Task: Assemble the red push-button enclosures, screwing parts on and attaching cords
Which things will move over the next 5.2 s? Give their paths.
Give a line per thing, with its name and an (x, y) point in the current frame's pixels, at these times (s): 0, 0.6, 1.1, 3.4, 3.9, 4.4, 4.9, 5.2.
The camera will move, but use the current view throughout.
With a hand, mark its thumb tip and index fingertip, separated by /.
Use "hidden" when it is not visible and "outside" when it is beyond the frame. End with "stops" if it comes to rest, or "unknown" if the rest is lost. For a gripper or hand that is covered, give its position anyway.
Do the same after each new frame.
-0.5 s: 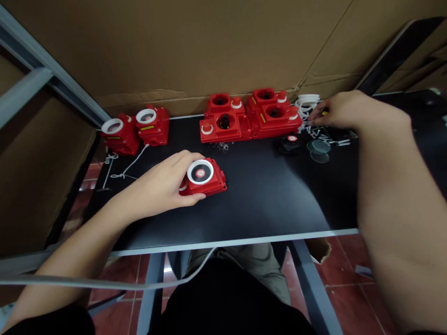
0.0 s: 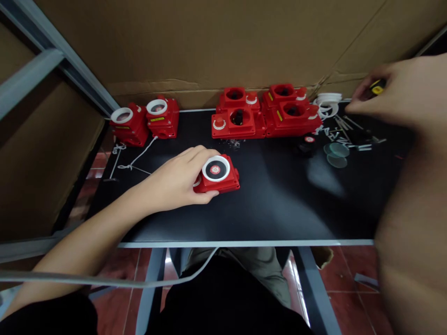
black and yellow screwdriver: (376, 89) (280, 167) (264, 174) (280, 144) (246, 155) (231, 141) (244, 140) (289, 138)
small silver screw: hidden (237, 172) (234, 183) (230, 182) (218, 186) (228, 184) (227, 186) (226, 187)
left hand: (213, 188)/(222, 162) (211, 188)/(224, 165) (213, 192)/(214, 173) (215, 193)/(211, 174) (219, 189)/(223, 167) (218, 190)/(221, 165) (220, 190)/(219, 168) (220, 190)/(220, 169)
right hand: (309, 111)/(312, 116) (247, 172)/(241, 180) (239, 183)/(245, 191) (273, 149)/(260, 97) unknown

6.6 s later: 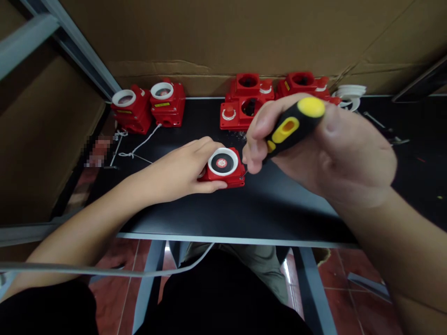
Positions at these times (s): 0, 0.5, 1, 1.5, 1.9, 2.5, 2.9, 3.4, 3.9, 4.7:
black and yellow screwdriver: hidden (272, 165) (295, 135) (285, 157) (300, 133) (286, 131) (283, 147) (299, 137) (288, 160) (294, 152)
left hand: (224, 185)/(227, 160) (229, 189)/(225, 167) (223, 185)/(226, 161) (223, 185)/(217, 174) (223, 186)/(222, 166) (223, 185)/(225, 161) (223, 186)/(222, 164) (225, 186)/(223, 164) (223, 187)/(220, 169) (223, 187)/(225, 162)

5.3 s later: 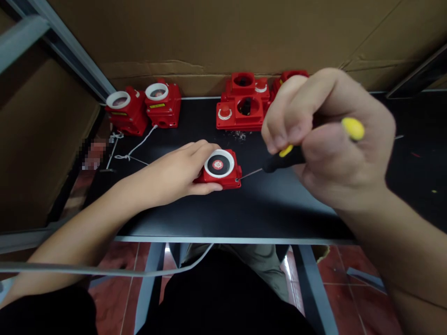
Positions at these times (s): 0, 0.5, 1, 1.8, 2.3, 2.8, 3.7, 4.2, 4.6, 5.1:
black and yellow screwdriver: hidden (297, 147) (307, 132) (289, 146) (279, 154) (279, 154) (279, 153) (280, 159) (276, 161) (284, 159)
left hand: (217, 186)/(223, 158) (216, 185)/(222, 162) (218, 186)/(221, 161) (219, 185)/(222, 164) (217, 186)/(223, 160) (218, 186)/(221, 164) (216, 185)/(222, 162) (217, 185)/(224, 161) (216, 185)/(217, 166) (217, 186)/(221, 164)

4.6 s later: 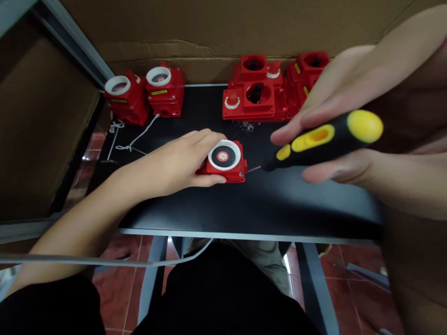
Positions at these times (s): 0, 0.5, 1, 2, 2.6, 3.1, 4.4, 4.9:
red push-button enclosure with white ring: (224, 163) (224, 162) (223, 163) (225, 164) (225, 166) (225, 166) (230, 170) (229, 169)
black and yellow screwdriver: (304, 149) (315, 147) (306, 138) (301, 119) hidden (299, 143) (320, 133) (322, 152)
small silver screw: (242, 174) (241, 175) (241, 174) (242, 175) (242, 178) (242, 178) (248, 183) (247, 181)
left hand: (220, 179)/(222, 158) (221, 180)/(226, 157) (220, 179)/(228, 153) (221, 180)/(227, 156) (221, 182)/(225, 159) (221, 182)/(225, 159) (228, 187)/(232, 157) (225, 186)/(231, 156)

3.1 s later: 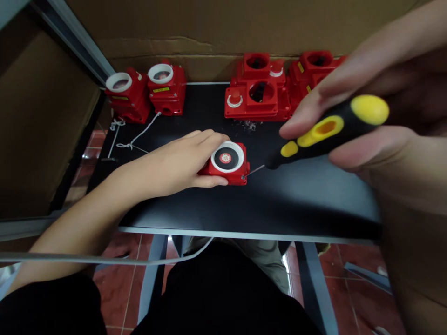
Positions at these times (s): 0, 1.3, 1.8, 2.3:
black and yellow screwdriver: (311, 140) (332, 130) (332, 150) hidden
small silver screw: (244, 177) (255, 181) (251, 180) hidden

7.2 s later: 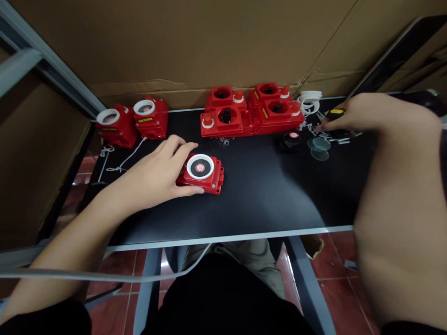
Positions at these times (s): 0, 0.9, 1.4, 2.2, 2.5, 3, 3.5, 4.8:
black and yellow screwdriver: (336, 113) (328, 116) (299, 116) (244, 173) (243, 174) (241, 175) hidden (258, 138)
small silver screw: hidden hidden (270, 125) (225, 177) (224, 177) (221, 176) (223, 179) (225, 180)
left hand: (201, 190)/(198, 149) (204, 189)/(207, 154) (200, 185)/(209, 154) (206, 191)/(209, 147) (206, 191)/(210, 148) (207, 191)/(210, 152) (209, 193)/(216, 167) (208, 194)/(218, 166)
right hand: (311, 103)/(338, 115) (312, 126)/(329, 131) (272, 124)/(270, 125) (231, 178)/(226, 178) (229, 178)/(224, 180) (231, 177)/(221, 179) unknown

